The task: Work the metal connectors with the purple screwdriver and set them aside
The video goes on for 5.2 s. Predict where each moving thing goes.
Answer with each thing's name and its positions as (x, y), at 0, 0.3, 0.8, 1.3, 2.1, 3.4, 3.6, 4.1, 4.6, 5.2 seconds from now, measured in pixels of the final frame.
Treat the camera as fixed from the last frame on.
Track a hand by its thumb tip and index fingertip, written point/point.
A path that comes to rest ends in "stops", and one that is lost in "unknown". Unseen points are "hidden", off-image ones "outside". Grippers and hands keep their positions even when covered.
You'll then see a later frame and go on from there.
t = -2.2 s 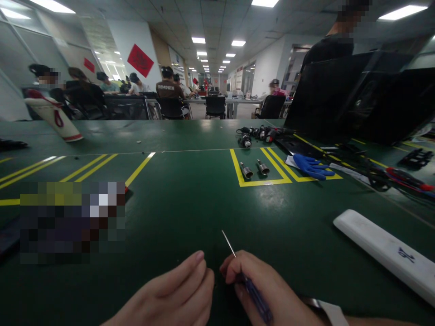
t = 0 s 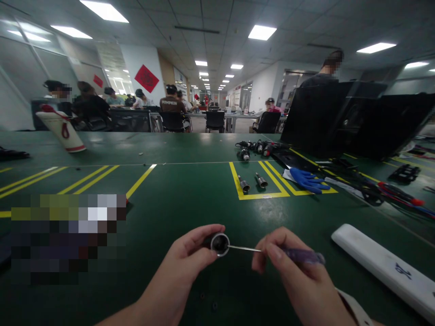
purple screwdriver: (284, 254) (269, 290) (260, 302) (253, 306) (254, 296) (259, 304) (255, 305) (248, 305) (247, 305) (245, 297)
cylindrical metal connector: (218, 244) (221, 248) (221, 252) (222, 253) (217, 247) (221, 255) (222, 256) (223, 259) (223, 259) (213, 240)
left hand: (219, 249)/(224, 229) (225, 254)/(230, 232) (227, 250)/(229, 240) (228, 253)/(231, 241) (222, 249)/(225, 234) (229, 254)/(232, 238) (230, 255)/(233, 240) (232, 257)/(235, 242) (231, 257)/(234, 243) (221, 239)/(221, 225)
right hand: (267, 246)/(262, 261) (251, 286)/(244, 293) (246, 298)/(240, 306) (244, 296)/(237, 307) (236, 300)/(243, 313) (248, 293)/(240, 301) (249, 294)/(240, 306) (246, 306)/(241, 319) (245, 311)/outside (229, 304)/(231, 313)

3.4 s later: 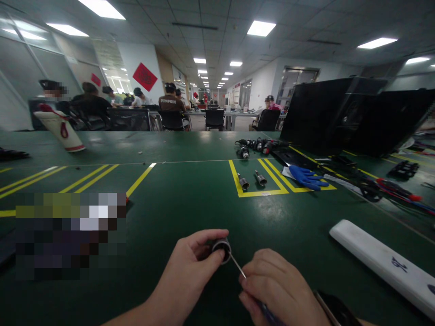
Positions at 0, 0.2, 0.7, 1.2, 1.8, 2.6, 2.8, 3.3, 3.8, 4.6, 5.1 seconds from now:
purple screwdriver: (257, 296) (253, 297) (247, 297) (246, 297) (244, 290) (269, 258) (275, 272) (261, 288) (259, 293) (252, 252) (248, 260)
cylindrical metal connector: (220, 250) (221, 252) (222, 254) (223, 254) (213, 236) (217, 240) (219, 242) (222, 248) (220, 252) (198, 218) (200, 217)
small black screw: (202, 290) (202, 290) (202, 290) (202, 290) (202, 290) (218, 276) (223, 243) hidden hidden hidden hidden
left hand: (228, 249)/(231, 234) (230, 250)/(232, 236) (231, 252)/(234, 238) (230, 252)/(233, 238) (220, 235)/(220, 222) (221, 241)/(221, 227) (223, 243)/(225, 227) (225, 249)/(230, 232) (225, 249)/(233, 239) (200, 221)/(207, 212) (196, 224)/(209, 210)
right hand: (247, 286)/(238, 293) (247, 287)/(239, 298) (244, 298)/(240, 311) (243, 303)/(241, 318) (228, 297)/(230, 306) (255, 250)/(254, 268) (257, 267)/(251, 277) (246, 284)/(237, 283) (243, 290)/(237, 292) (241, 251)/(237, 258) (236, 259)/(234, 266)

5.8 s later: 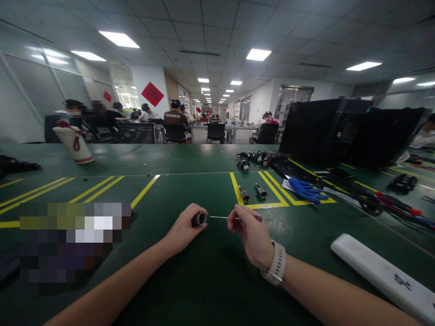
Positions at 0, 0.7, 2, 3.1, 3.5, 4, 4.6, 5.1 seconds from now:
purple screwdriver: (240, 218) (231, 237) (232, 237) (233, 232) (232, 233) stops
cylindrical metal connector: (200, 219) (201, 231) stops
left hand: (206, 224)/(207, 216) (210, 232)/(206, 233) (210, 229)/(207, 234) stops
right hand: (237, 206)/(231, 221) (219, 232)/(220, 244) (220, 231)/(221, 243) (224, 226)/(223, 236) (221, 227)/(221, 238) (220, 230)/(220, 241) (219, 232)/(220, 244) (222, 230)/(221, 241)

